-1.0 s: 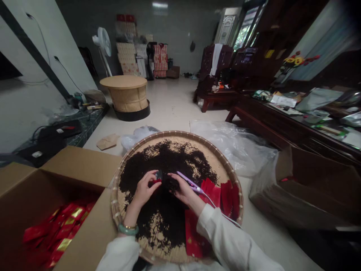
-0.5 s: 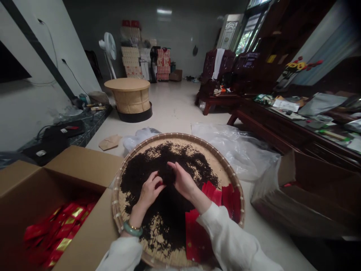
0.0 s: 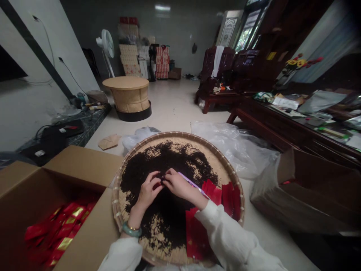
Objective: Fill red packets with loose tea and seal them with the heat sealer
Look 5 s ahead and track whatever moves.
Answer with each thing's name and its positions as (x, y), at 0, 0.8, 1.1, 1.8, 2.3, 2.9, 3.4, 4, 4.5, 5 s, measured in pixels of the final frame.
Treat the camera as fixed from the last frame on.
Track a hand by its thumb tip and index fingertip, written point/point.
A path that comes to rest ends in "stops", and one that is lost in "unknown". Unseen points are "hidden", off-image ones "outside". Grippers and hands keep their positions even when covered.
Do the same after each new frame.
red tea packet with gold label: (160, 182) (161, 182) (165, 185) (167, 190) (168, 192) (168, 190) (168, 189) (168, 197) (165, 203) (169, 199)
left hand: (160, 184)/(161, 185) (162, 184)/(161, 180) (170, 189)/(169, 183) (168, 186)/(170, 176) (167, 184)/(171, 176) (174, 199)/(171, 178) (173, 194)/(171, 185) (172, 183)/(173, 185) (170, 182)/(172, 183) (168, 182)/(171, 182)
right hand: (163, 181)/(162, 184) (163, 185)/(164, 186) (166, 177)/(169, 182) (167, 193)/(174, 196) (168, 192)/(173, 198) (169, 189)/(175, 197) (173, 192)/(169, 191) (176, 179)/(174, 177) (169, 185)/(171, 186) (167, 183)/(172, 185)

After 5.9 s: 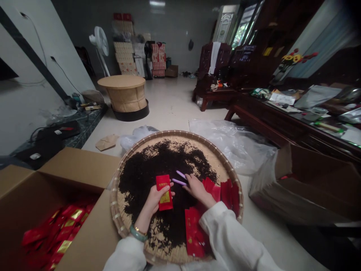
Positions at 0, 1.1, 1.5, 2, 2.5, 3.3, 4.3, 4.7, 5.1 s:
red tea packet with gold label: (164, 193) (169, 200) (169, 202) (169, 201) (169, 203) (168, 203) (169, 197) (170, 201) (173, 197)
left hand: (171, 186)/(170, 182) (171, 185)/(173, 183) (179, 197)/(178, 192) (167, 180)/(171, 180) (167, 180)/(171, 180) (167, 180)/(171, 180) (173, 184)/(172, 185) (175, 186)/(173, 187) (173, 185)/(171, 185)
right hand: (185, 187)/(185, 176) (174, 186)/(172, 183) (175, 186)/(173, 186) (174, 186)/(170, 182) (173, 186)/(170, 182) (173, 187)/(171, 182) (187, 180)/(187, 176) (172, 183)/(172, 186) (177, 180)/(179, 173)

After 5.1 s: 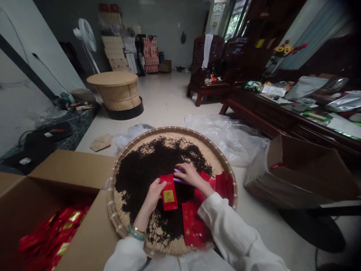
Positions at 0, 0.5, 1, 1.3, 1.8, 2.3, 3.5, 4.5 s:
purple handheld heat sealer: (183, 178) (180, 174) (178, 182) (178, 183) (182, 177) (180, 183) stops
left hand: (168, 181)/(167, 181) (169, 182)/(167, 183) (169, 179)/(169, 178) (168, 179)/(168, 178) (168, 179)/(165, 182) (166, 178)/(167, 181) (171, 190)/(169, 188) (165, 187)/(167, 189)
right hand: (173, 176)/(174, 169) (178, 177)/(176, 170) (173, 182)/(170, 181) (172, 183)/(170, 181) (179, 177)/(177, 170) (170, 180)/(171, 184) (171, 185)/(167, 176) (165, 203)/(168, 201)

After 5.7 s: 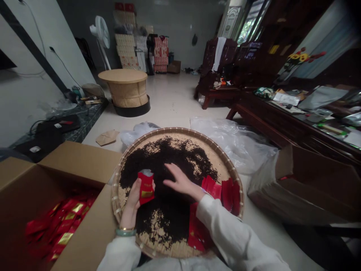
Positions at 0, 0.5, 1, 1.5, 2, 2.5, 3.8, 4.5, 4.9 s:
red tea packet with gold label: (146, 187) (151, 184) (156, 180) (160, 177) (161, 175) (162, 177) (168, 180) (167, 187) (166, 183)
right hand: (165, 184)/(163, 166) (144, 198)/(142, 179) (160, 167)/(161, 164) (184, 153)/(175, 155) (175, 158)/(164, 156) (171, 169)/(165, 167) (167, 177)/(171, 174) (167, 181)/(167, 177) (168, 180)/(170, 169)

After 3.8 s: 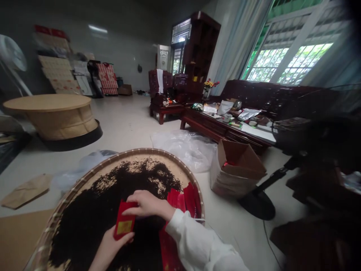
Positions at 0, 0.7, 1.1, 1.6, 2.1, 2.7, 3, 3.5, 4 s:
red tea packet with gold label: (126, 220) (126, 229) (124, 225) (127, 227) (131, 234) (126, 235) (126, 235) (132, 243) (132, 242)
purple handheld heat sealer: (149, 215) (149, 215) (149, 215) (149, 215) (149, 215) (146, 214) (146, 209) (131, 219) (132, 217)
left hand: (134, 232)/(129, 230) (132, 227)/(129, 221) (131, 223)/(128, 217) (125, 220)/(131, 217) (131, 220)/(134, 221) (133, 224)/(133, 218) (132, 226)/(133, 218) (141, 231)/(141, 225) (123, 218)/(142, 225)
right hand: (123, 216)/(128, 210) (123, 222)/(124, 216) (125, 220)/(126, 204) (129, 215)/(137, 210) (130, 218)/(134, 213) (146, 221)/(142, 205) (145, 213)/(144, 201) (130, 228)/(129, 218) (131, 222)/(129, 219)

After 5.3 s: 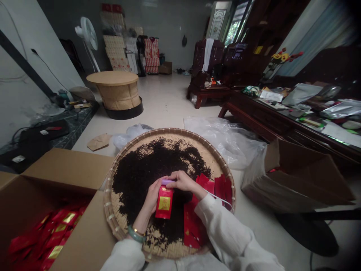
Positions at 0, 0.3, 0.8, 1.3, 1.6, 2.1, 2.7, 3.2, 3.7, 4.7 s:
purple handheld heat sealer: (173, 184) (173, 184) (173, 184) (173, 184) (173, 182) (182, 182) (187, 182) (182, 175) (173, 184) (182, 173)
left hand: (163, 179)/(167, 177) (164, 179)/(168, 177) (163, 179)/(167, 177) (163, 179)/(167, 177) (165, 180)/(169, 181) (162, 178)/(172, 187) (161, 180)/(175, 193) (158, 179)/(173, 187) (162, 179)/(170, 180) (164, 180)/(168, 179)
right hand: (165, 187)/(162, 181) (165, 187)/(162, 181) (165, 187)/(162, 181) (165, 187)/(162, 182) (166, 185)/(163, 180) (172, 176)/(172, 171) (162, 179)/(168, 185) (178, 181)/(179, 173) (169, 187)/(168, 185) (177, 177)/(177, 172)

